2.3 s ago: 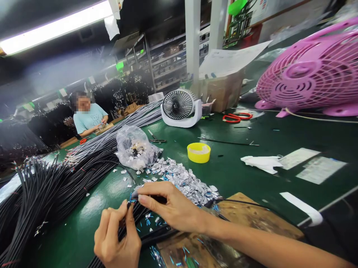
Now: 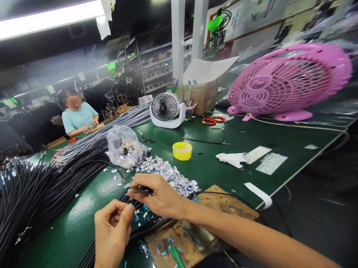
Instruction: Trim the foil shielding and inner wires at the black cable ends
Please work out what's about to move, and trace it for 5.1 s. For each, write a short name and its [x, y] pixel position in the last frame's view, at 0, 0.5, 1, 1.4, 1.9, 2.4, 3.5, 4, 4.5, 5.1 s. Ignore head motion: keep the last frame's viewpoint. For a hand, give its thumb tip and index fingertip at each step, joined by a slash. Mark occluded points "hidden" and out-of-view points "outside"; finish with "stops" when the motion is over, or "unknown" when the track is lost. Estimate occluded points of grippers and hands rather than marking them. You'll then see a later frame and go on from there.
black thread snips: [143, 191] [147, 186] [184, 141] [149, 185] [148, 182] [146, 179] [145, 191] [146, 191] [145, 181] [146, 204]
bunch of black cables: [126, 206] [128, 210] [122, 209] [123, 205] [117, 209] [122, 212] [124, 211] [124, 211] [121, 209] [123, 207]
left hand: [134, 203]/[135, 219] [135, 211]/[133, 228] [129, 207]/[125, 223] [130, 205]/[127, 217] [123, 202]/[123, 214] [125, 203]/[131, 211] [126, 202]/[131, 208] [127, 204]/[131, 208] [129, 202]/[130, 215] [129, 202]/[133, 213]
right hand: [130, 192]/[137, 199] [130, 199]/[148, 207] [152, 149]/[165, 164] [130, 186]/[139, 196] [132, 186]/[146, 195] [132, 191]/[148, 197] [136, 194]/[146, 202] [135, 191]/[148, 202] [130, 189]/[145, 198] [141, 196]/[139, 202]

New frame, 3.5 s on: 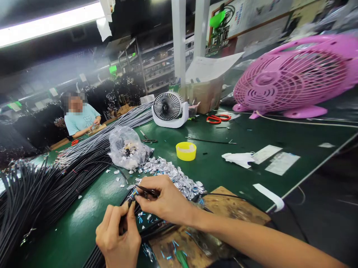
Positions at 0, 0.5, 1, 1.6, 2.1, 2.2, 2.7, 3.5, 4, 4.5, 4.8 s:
black thread snips: [148, 193] [149, 193] [148, 183] [149, 206] [148, 192] [152, 193] [152, 197] [152, 198] [153, 197] [152, 199] [151, 194]
bunch of black cables: [126, 213] [126, 213] [123, 211] [126, 209] [122, 217] [121, 214] [115, 216] [118, 215] [120, 213] [124, 209] [123, 211]
left hand: [129, 204]/[134, 210] [129, 205]/[133, 210] [131, 204]/[132, 218] [132, 204]/[136, 215] [125, 208]/[124, 220] [121, 207]/[121, 220] [115, 210]/[121, 222] [119, 208]/[123, 216] [123, 205]/[124, 208] [130, 208]/[132, 228] [126, 208]/[129, 221]
right hand: [139, 195]/[149, 204] [137, 193]/[152, 204] [133, 191]/[148, 200] [143, 198]/[142, 205] [132, 197]/[143, 210] [132, 196]/[132, 199] [131, 196]/[131, 205] [130, 195]/[133, 208] [132, 193]/[134, 206] [133, 197]/[130, 202] [132, 198]/[135, 201]

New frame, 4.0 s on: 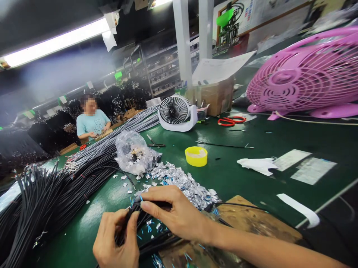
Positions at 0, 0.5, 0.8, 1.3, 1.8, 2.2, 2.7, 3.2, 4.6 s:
black thread snips: [161, 205] [160, 207] [159, 201] [160, 203] [162, 206] [160, 187] [155, 216] [157, 202] [167, 172]
bunch of black cables: [128, 220] [131, 216] [130, 218] [130, 222] [134, 220] [133, 224] [135, 219] [135, 216] [135, 214]
left hand: [131, 213]/[131, 215] [137, 216]/[140, 236] [134, 215]/[137, 229] [135, 215]/[139, 229] [144, 215]/[147, 229] [142, 216]/[140, 232] [144, 213]/[146, 227] [146, 213]/[146, 228] [137, 211]/[148, 229]
right hand: [139, 200]/[142, 214] [140, 204]/[138, 209] [139, 205]/[143, 209] [146, 208]/[155, 214] [145, 211]/[159, 220] [146, 191]/[165, 200] [143, 201]/[149, 213] [138, 200]/[154, 212] [146, 178]/[155, 182]

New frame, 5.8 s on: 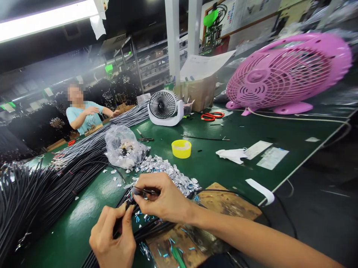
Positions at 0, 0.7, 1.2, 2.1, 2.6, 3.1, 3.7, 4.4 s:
black thread snips: [149, 193] [145, 185] [150, 177] [149, 197] [158, 175] [156, 171] [148, 169] [142, 190]
bunch of black cables: [123, 214] [125, 213] [123, 209] [124, 209] [128, 208] [125, 204] [124, 210] [122, 205]
left hand: [126, 206]/[131, 213] [127, 209]/[134, 213] [126, 207]/[130, 215] [128, 202]/[131, 212] [136, 210]/[138, 209] [129, 194]/[132, 193] [122, 207]/[127, 212] [124, 202]/[126, 192]
right hand: [137, 197]/[140, 204] [137, 198]/[145, 200] [134, 192]/[134, 193] [134, 195]/[124, 189] [143, 171]/[131, 177] [143, 164]/[134, 161] [140, 168]/[130, 170] [133, 190]/[131, 197]

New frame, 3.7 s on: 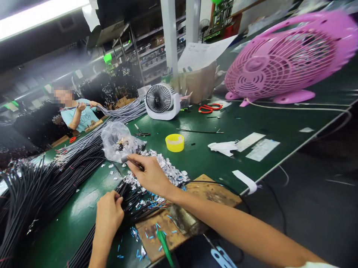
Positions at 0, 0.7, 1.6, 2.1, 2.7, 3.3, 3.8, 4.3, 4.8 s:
black thread snips: [137, 165] [132, 183] [134, 191] [131, 185] [130, 187] [133, 187] [131, 178] [133, 168] [128, 184]
bunch of black cables: [119, 201] [114, 196] [110, 203] [113, 201] [118, 201] [116, 198] [115, 199] [119, 195] [114, 199]
left hand: [117, 198]/[122, 203] [116, 194]/[119, 185] [114, 197]/[117, 204] [112, 197]/[122, 212] [122, 196]/[123, 206] [120, 194]/[125, 208] [117, 192]/[122, 200] [114, 188]/[119, 194] [116, 191]/[122, 200]
right hand: [129, 164]/[121, 165] [124, 183]/[122, 190] [118, 191]/[118, 197] [117, 190]/[110, 185] [122, 190]/[111, 190] [121, 189]/[112, 189] [123, 188]/[111, 186] [124, 183]/[117, 180] [120, 187]/[120, 190]

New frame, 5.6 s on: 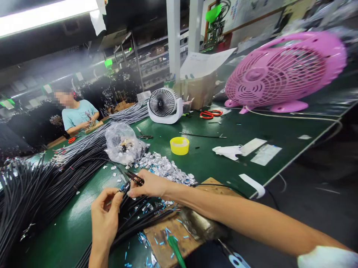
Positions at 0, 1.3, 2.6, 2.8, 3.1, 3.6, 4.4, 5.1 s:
black thread snips: [134, 178] [142, 185] [144, 191] [142, 188] [146, 191] [148, 191] [147, 185] [130, 179]
bunch of black cables: [120, 196] [125, 197] [124, 204] [118, 207] [118, 206] [119, 204] [121, 199] [119, 208]
left hand: [123, 192]/[127, 198] [131, 196]/[126, 208] [123, 201]/[130, 205] [119, 201]/[125, 204] [119, 201]/[126, 204] [119, 200]/[124, 203] [126, 196]/[130, 205] [128, 203]/[127, 208]
right hand: [128, 193]/[139, 196] [132, 187]/[137, 196] [125, 199]/[137, 199] [129, 188]/[125, 189] [128, 190]/[130, 201] [128, 190]/[129, 198] [130, 182]/[134, 195] [116, 191]/[131, 198]

